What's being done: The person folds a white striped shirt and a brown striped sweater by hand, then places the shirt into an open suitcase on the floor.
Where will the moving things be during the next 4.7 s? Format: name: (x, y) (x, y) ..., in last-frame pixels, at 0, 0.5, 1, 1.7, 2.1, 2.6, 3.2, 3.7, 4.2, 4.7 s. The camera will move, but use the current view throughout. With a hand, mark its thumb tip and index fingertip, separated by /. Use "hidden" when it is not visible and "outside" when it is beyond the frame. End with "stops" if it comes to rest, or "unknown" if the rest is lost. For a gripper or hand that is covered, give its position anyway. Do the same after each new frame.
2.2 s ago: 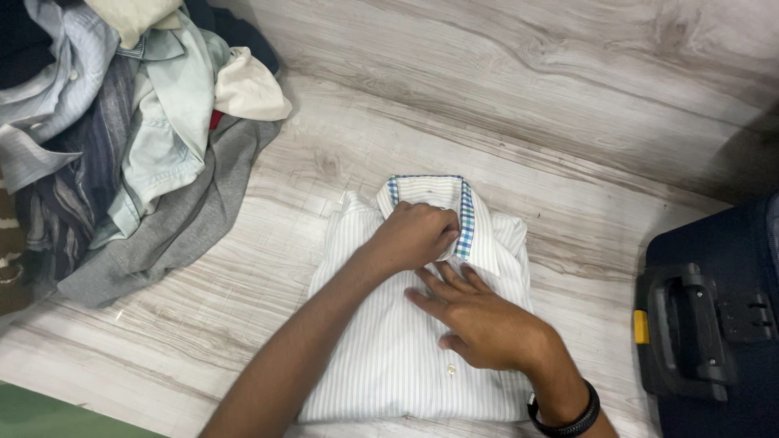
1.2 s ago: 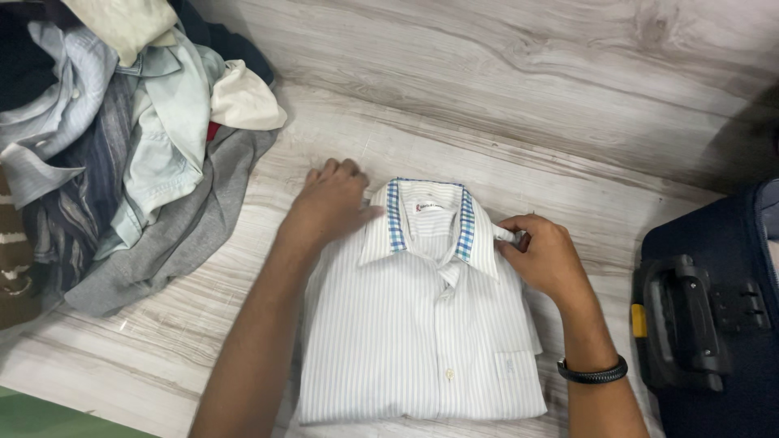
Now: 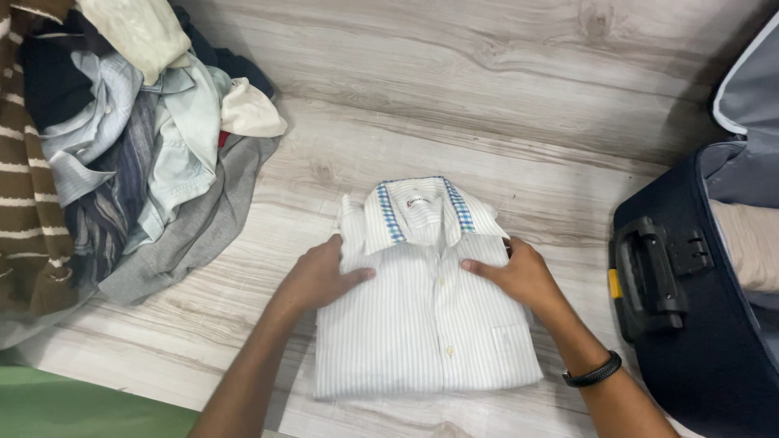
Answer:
white striped collared shirt: (424, 298) (482, 324) outside outside outside outside outside outside outside outside
left hand: (372, 275)/(344, 252) (430, 279)/(418, 235) outside outside (767, 286)/(744, 286) (750, 271)/(741, 267) (757, 241)/outside (712, 302)/(728, 278) (712, 292)/(723, 272) outside/(773, 217)
right hand: (465, 268)/(494, 252) (545, 288)/(535, 269) unknown

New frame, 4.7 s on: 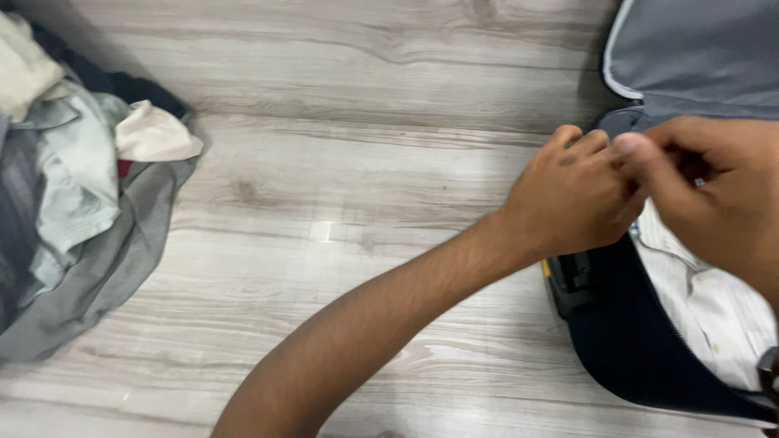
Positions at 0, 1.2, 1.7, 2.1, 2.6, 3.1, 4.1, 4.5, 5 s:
brown sweater with white stripes: hidden hidden (251, 258) (354, 279) (368, 220) (313, 172) (331, 28) (319, 252) (325, 281)
right hand: (625, 144)/(637, 151) (84, 130)/(83, 90) (339, 161)/(340, 145) (477, 218)/(479, 193) (393, 257)/(407, 224) (610, 177)/(600, 159) (538, 141)/(533, 122) (483, 349)/(463, 325) (377, 317)/(372, 266)

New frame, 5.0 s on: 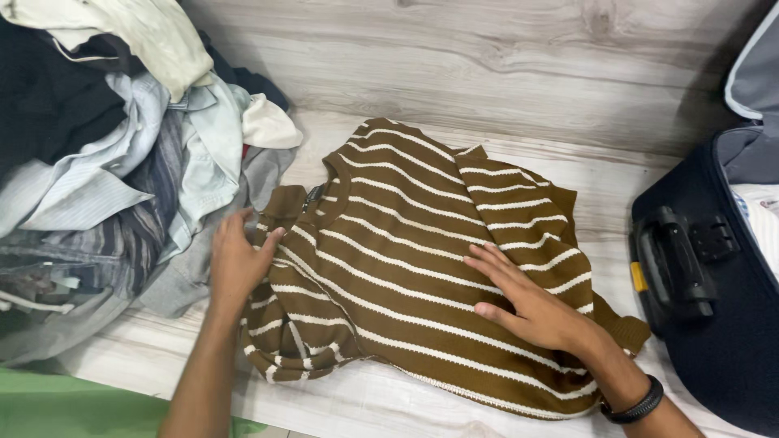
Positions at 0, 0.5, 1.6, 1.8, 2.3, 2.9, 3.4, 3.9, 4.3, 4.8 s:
brown sweater with white stripes: (426, 268) (479, 244) (492, 225) (492, 221) (491, 229) (446, 261) (444, 270) (441, 273) (445, 275) (459, 268)
left hand: (273, 228)/(249, 212) (175, 277)/(148, 276) (356, 203)/(361, 204) (371, 231)/(373, 192) (360, 233)/(354, 181) (321, 134)/(293, 93) (339, 189)/(317, 189) (306, 170)/(327, 177) (343, 192)/(338, 184) (280, 167)/(264, 154)
right hand: (479, 307)/(470, 257) (489, 269)/(507, 238) (402, 275)/(397, 270) (412, 268)/(401, 269) (407, 270)/(411, 258) (433, 261)/(434, 226) (514, 196)/(537, 188) (556, 166)/(569, 163) (550, 191)/(566, 176) (621, 158)/(629, 157)

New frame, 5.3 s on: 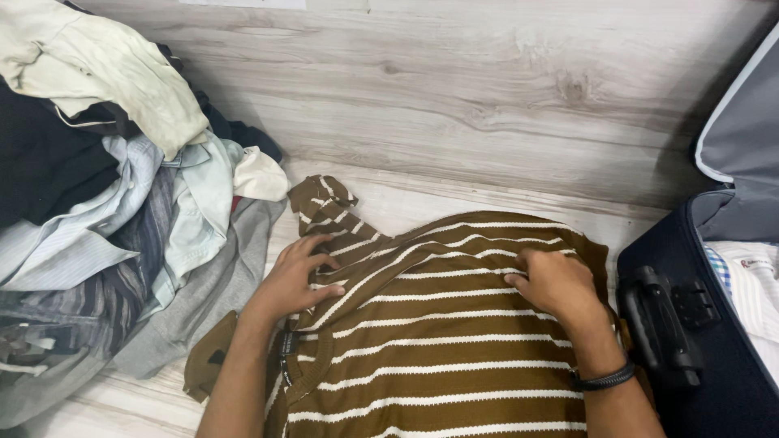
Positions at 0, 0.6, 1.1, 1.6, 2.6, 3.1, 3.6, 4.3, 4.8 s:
brown sweater with white stripes: (438, 335) (435, 328) (422, 333) (407, 328) (409, 314) (415, 301) (420, 314) (438, 303) (447, 310)
left hand: (341, 292)/(336, 263) (345, 252)/(324, 219) (355, 280)/(342, 229) (333, 286)/(322, 234) (501, 248)/(501, 219) (496, 223)/(471, 188) (486, 229)/(464, 192) (539, 288)/(544, 252) (372, 326)/(365, 269)
right hand: (511, 278)/(526, 263) (527, 264)/(528, 253) (476, 311)/(468, 275) (458, 309)/(464, 254) (486, 342)/(487, 275) (485, 364)/(496, 319) (547, 363)/(590, 333) (511, 344)/(519, 308) (503, 330)/(524, 293)

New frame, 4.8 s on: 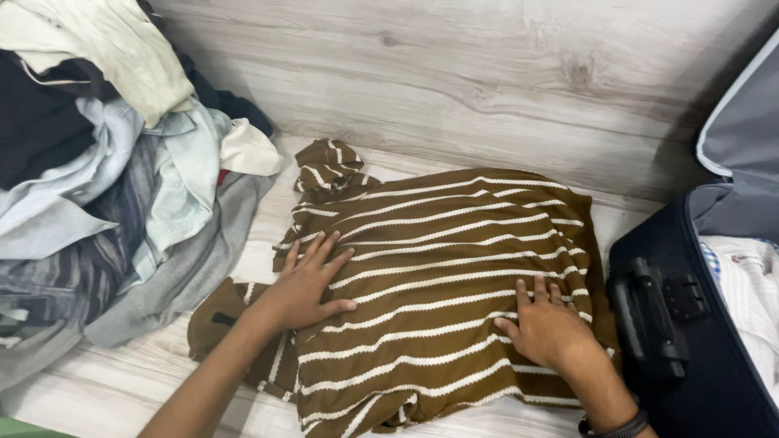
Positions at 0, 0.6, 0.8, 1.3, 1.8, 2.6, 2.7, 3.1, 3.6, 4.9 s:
brown sweater with white stripes: (438, 292) (450, 265) (450, 263) (464, 255) (463, 260) (464, 245) (459, 251) (417, 252) (410, 251) (442, 227)
left hand: (361, 305)/(356, 247) (335, 211)/(330, 193) (310, 275)/(302, 233) (278, 312)/(272, 296) (350, 337)/(365, 313) (353, 274)/(358, 247) (324, 255)/(325, 237) (234, 230)/(227, 217) (230, 236)/(218, 234) (356, 305)/(339, 287)
right hand: (492, 313)/(515, 278) (392, 303)/(398, 253) (395, 289)/(405, 242) (396, 267)/(419, 223) (417, 273)/(418, 229) (452, 301)/(452, 235) (479, 337)/(483, 264) (496, 383)/(480, 294) (419, 364)/(408, 354) (455, 251)/(451, 220)

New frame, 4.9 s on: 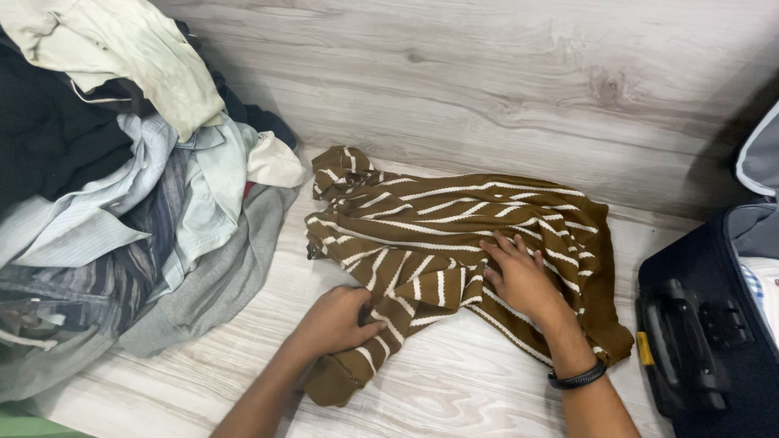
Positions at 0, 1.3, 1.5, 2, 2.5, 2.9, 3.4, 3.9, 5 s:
brown sweater with white stripes: (469, 249) (449, 274) (446, 279) (440, 274) (452, 279) (444, 276) (445, 278) (443, 288) (439, 306)
left hand: (383, 327)/(365, 309) (279, 259)/(271, 260) (275, 270)/(285, 235) (287, 300)/(309, 293) (257, 298)/(271, 296) (240, 303)/(252, 305) (330, 335)/(328, 312) (314, 285)/(310, 285) (276, 376)/(290, 333)
right hand: (482, 273)/(478, 241) outside outside (590, 243)/(556, 222) (649, 221)/(640, 221) (656, 236)/(650, 237) (490, 309)/(491, 305) (534, 420)/(520, 410) (636, 241)/(631, 230)

